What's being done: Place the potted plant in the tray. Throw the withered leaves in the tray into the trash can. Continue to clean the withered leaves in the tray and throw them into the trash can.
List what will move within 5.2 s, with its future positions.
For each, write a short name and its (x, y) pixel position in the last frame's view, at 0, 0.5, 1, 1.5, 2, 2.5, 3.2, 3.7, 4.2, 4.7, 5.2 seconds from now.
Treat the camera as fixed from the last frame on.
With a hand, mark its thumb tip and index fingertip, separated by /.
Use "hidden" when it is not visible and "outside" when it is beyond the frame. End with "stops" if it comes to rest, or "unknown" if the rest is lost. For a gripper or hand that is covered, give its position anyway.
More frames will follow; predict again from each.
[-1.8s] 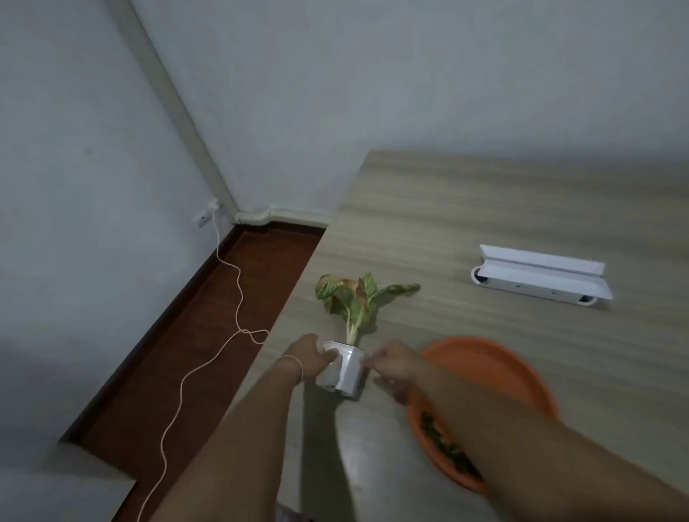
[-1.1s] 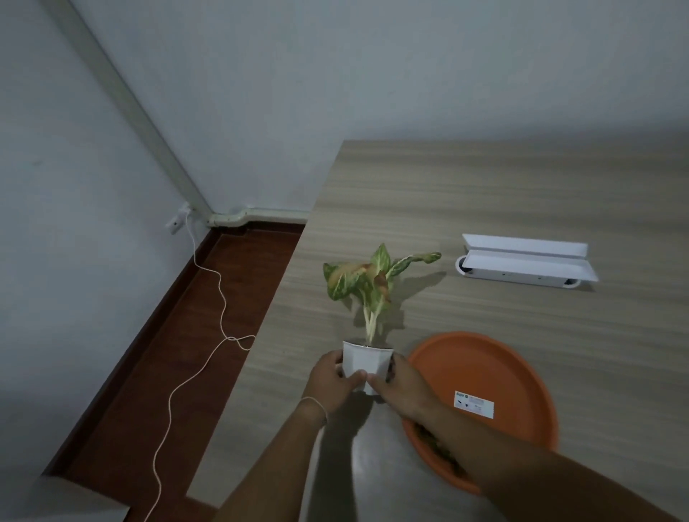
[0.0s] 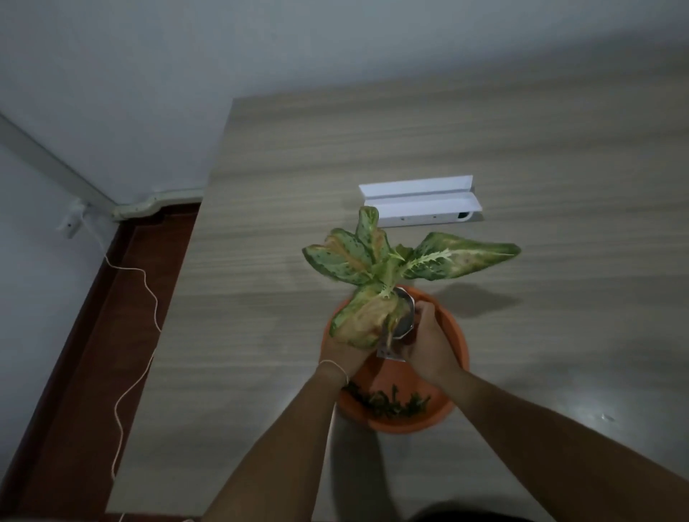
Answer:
bunch of withered leaf scraps: (382, 403) (374, 399) (370, 398) (378, 379) (368, 370) outside outside outside hidden hidden hidden
bunch of withered leaf scraps: (409, 407) (409, 407) (409, 407) (409, 407) (409, 407) (409, 407) (409, 407) (409, 407) (409, 407) (409, 407) (391, 406)
left hand: (380, 334)/(371, 313) (364, 407)/(364, 385) (375, 404)/(376, 387) (365, 394)/(364, 388) (322, 421)/(319, 413) outside outside outside (239, 465)/(240, 457) (385, 417)/(380, 406) (400, 411)/(391, 412)
right hand: (398, 338)/(389, 315) (372, 412)/(380, 386) (379, 402)/(379, 398) (390, 390)/(393, 390) (372, 385)/(374, 383) outside outside outside (293, 426)/(300, 442) (403, 418)/(417, 399) (395, 409)/(395, 395)

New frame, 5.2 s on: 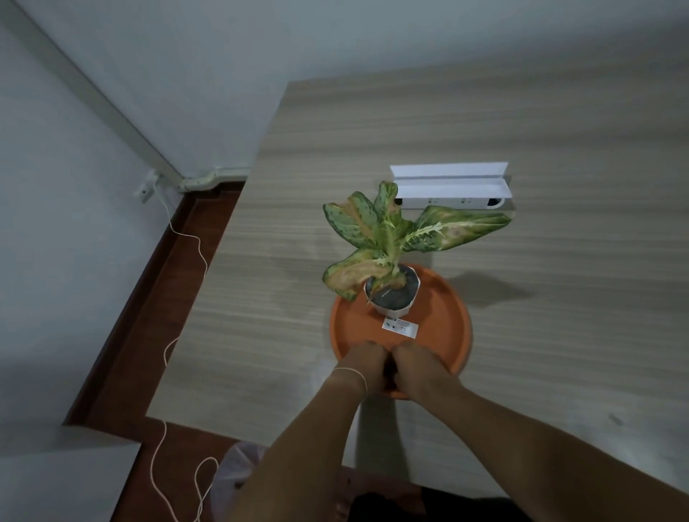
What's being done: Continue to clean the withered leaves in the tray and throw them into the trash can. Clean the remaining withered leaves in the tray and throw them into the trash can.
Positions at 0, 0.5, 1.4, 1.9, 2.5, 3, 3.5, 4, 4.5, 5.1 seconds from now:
bunch of withered leaf scraps: (390, 371) (397, 358) (192, 444) (155, 493) (165, 497) (206, 521) stops
tiny withered leaf bits: hidden hidden hidden hidden hidden hidden hidden (385, 363) (381, 366) (327, 359)
left hand: (396, 374)/(388, 375) (378, 361)/(381, 361) outside/(113, 517) outside outside outside (305, 373)/(312, 372) (379, 366)/(387, 367) (376, 362)/(387, 366) (319, 359)/(325, 358)
right hand: (391, 372)/(395, 361) (404, 356)/(406, 357) (160, 467)/(156, 470) (111, 521)/outside outside (134, 511)/(138, 504) (381, 355)/(380, 367) (399, 378)/(410, 351) (406, 364)/(410, 353) (368, 354)/(363, 353)

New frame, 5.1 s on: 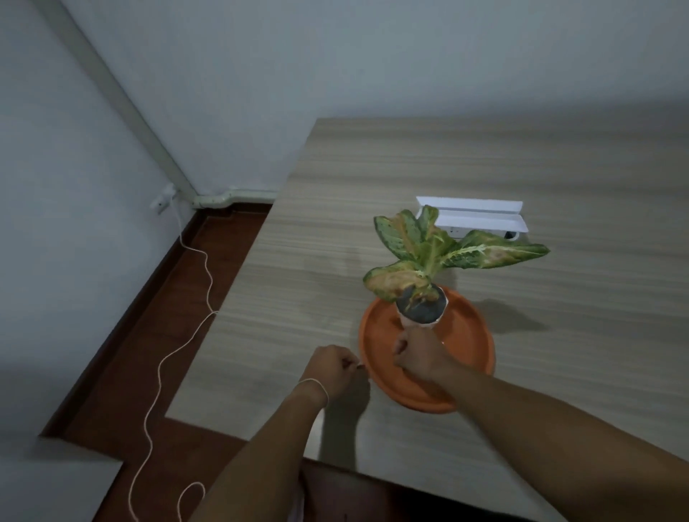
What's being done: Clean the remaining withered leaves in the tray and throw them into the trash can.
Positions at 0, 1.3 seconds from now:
tiny withered leaf bits: (361, 366) outside
left hand: (353, 365)/(358, 365) outside
right hand: (400, 363)/(397, 361) (145, 512)/(148, 507)

